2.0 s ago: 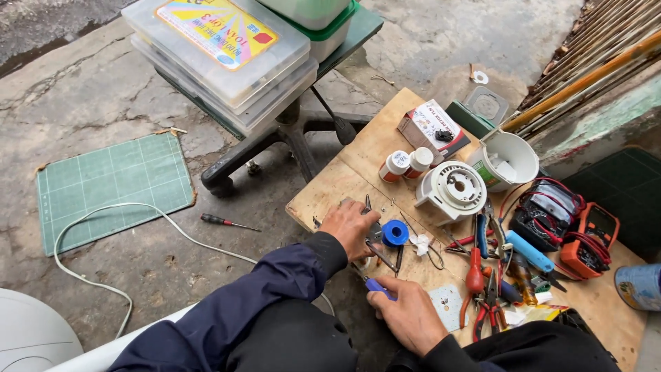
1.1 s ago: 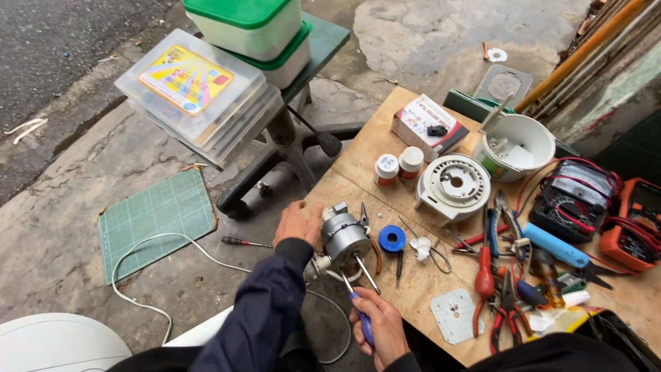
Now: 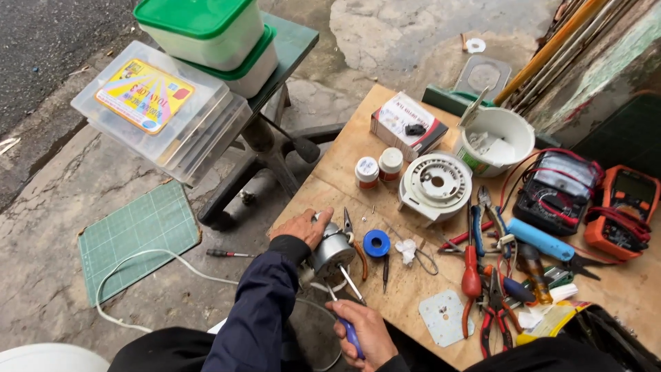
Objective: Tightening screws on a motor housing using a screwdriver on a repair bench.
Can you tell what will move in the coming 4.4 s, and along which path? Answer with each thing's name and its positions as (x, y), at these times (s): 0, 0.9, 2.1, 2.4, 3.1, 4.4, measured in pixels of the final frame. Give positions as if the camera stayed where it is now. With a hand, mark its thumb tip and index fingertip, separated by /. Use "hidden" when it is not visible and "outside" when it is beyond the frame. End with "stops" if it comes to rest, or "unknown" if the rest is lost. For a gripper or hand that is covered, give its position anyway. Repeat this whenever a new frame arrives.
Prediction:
purple-handled screwdriver: (344, 317) (335, 300) (342, 309) (346, 318) (343, 306) (341, 310)
left hand: (331, 208)/(315, 215) (327, 208)/(315, 218) (327, 209)/(313, 215) (330, 210)/(315, 215) (330, 207)/(315, 212) (326, 274)/(328, 274)
right hand: (335, 304)/(325, 307) (331, 302)/(324, 313) (332, 310)/(338, 328) (342, 305)/(331, 312) (340, 311)/(350, 307) (335, 318)/(344, 305)

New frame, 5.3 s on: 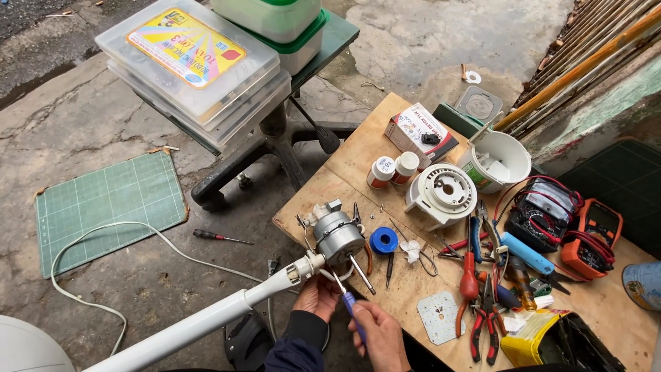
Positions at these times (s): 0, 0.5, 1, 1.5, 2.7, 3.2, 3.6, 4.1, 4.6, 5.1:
purple-handled screwdriver: (349, 301) (356, 303) (429, 323) (426, 321) (401, 290) (393, 277) (389, 274) stops
silver fan motor on a white stand: (338, 236) (338, 236) (338, 236) (338, 236) (330, 227) (324, 221) stops
left hand: (320, 267)/(323, 266) (319, 267)/(325, 266) (388, 309)/(387, 318) (402, 287)/(405, 287) (352, 231)/(323, 203) (343, 217)/(321, 197) stops
right hand: (355, 307)/(349, 305) (355, 320)/(362, 303) (423, 333)/(431, 329) (428, 326)/(427, 323) (406, 293)/(395, 294) (397, 278)/(387, 278) (393, 275)/(382, 274) stops

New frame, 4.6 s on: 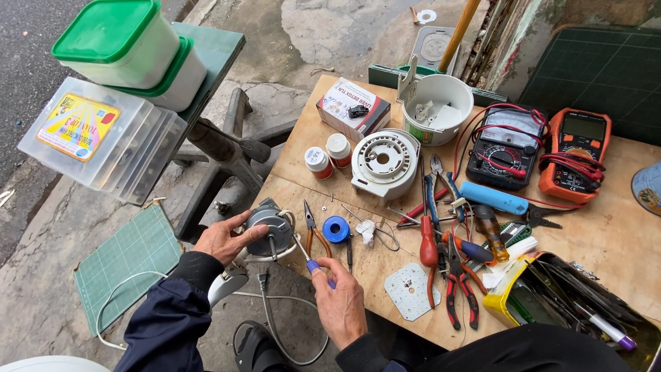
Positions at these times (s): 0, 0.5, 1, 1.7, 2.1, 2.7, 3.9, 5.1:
purple-handled screwdriver: (313, 267) (311, 266) (312, 276) (319, 279) (327, 272) (328, 272) (328, 268) (314, 251)
silver fan motor on a white stand: (268, 229) (268, 229) (274, 233) (281, 235) stops
left hand: (263, 228)/(253, 211) (262, 227)/(251, 212) (273, 238)/(256, 214) (284, 246)/(258, 221) stops
right hand: (315, 270)/(312, 266) (315, 270)/(309, 269) (312, 285)/(315, 277) (321, 268)/(320, 288) (317, 269)/(328, 281) (319, 273)/(328, 279) (321, 271)/(326, 267) (312, 252)/(313, 260)

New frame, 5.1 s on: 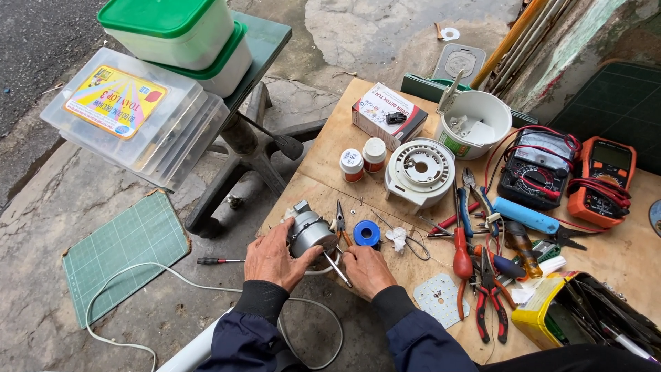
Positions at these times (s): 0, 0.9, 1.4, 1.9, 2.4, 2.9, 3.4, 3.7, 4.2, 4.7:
purple-handled screwdriver: (344, 255) (374, 288) (389, 296) (340, 298) (362, 279) (378, 274) (366, 262) (325, 275) (326, 277) (322, 282)
orange-handled needle-nose pliers: (341, 226) (341, 226) (341, 226) (341, 226) (351, 230) (368, 226) stops
blue solder spool: (367, 234) (367, 234) (367, 234) (367, 234) (374, 226) (381, 215) stops
thin black pointed tool: (379, 259) (379, 259) (379, 259) (379, 259) (388, 261) (416, 264) stops
crumpled white tissue: (397, 238) (397, 238) (397, 238) (397, 238) (402, 230) (415, 220) stops
left hand: (320, 250)/(292, 217) (320, 249)/(292, 218) (320, 250)/(291, 219) (321, 250)/(292, 220) (320, 250)/(291, 220) (320, 251)/(292, 220) (306, 253)/(288, 228) (293, 249)/(294, 235) stops
right hand: (344, 256)/(341, 264) (359, 251)/(356, 258) (373, 290)/(375, 286) (330, 299)/(333, 282) (354, 278)/(352, 275) (369, 274)/(375, 270) (360, 269)/(363, 258) (323, 281)/(321, 271) (327, 278)/(323, 274) (316, 285)/(330, 279)

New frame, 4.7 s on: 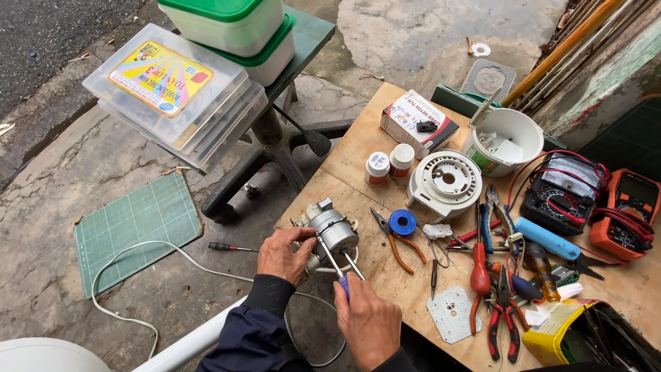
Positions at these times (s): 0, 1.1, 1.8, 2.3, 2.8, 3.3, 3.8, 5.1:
purple-handled screwdriver: (343, 282) (350, 282) (340, 268) (358, 270) (430, 264) (434, 263) (446, 281) (446, 281)
left hand: (313, 241)/(314, 234) (312, 241)/(314, 235) (311, 240)/(317, 230) (310, 231)/(320, 234) (363, 250)/(363, 245) (368, 228)/(376, 239) (304, 235)/(303, 245) (312, 240)/(307, 243)
right hand: (335, 284)/(349, 279) (338, 284)/(353, 286) (338, 278)/(346, 279) (353, 280)/(362, 270) (429, 272)/(433, 262) (425, 257)/(427, 256) (320, 232)/(355, 220) (316, 241)/(354, 215)

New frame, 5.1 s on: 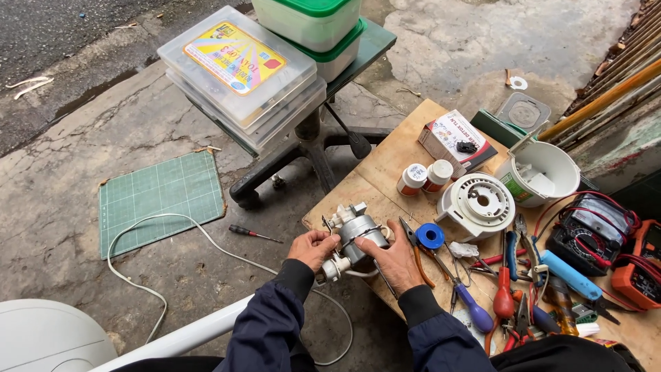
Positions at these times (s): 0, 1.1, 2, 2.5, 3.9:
silver fan motor on a white stand: (360, 237) (357, 239) (366, 249) (370, 253) (378, 245)
left hand: (339, 238)/(332, 240) (346, 251)/(333, 251) (363, 274)/(352, 277) (309, 276)/(299, 244) (372, 246)/(357, 237)
right hand: (353, 239)/(387, 221) (351, 248)/(380, 221) (372, 261)/(385, 231) (377, 267)/(386, 236) (381, 265)/(392, 236)

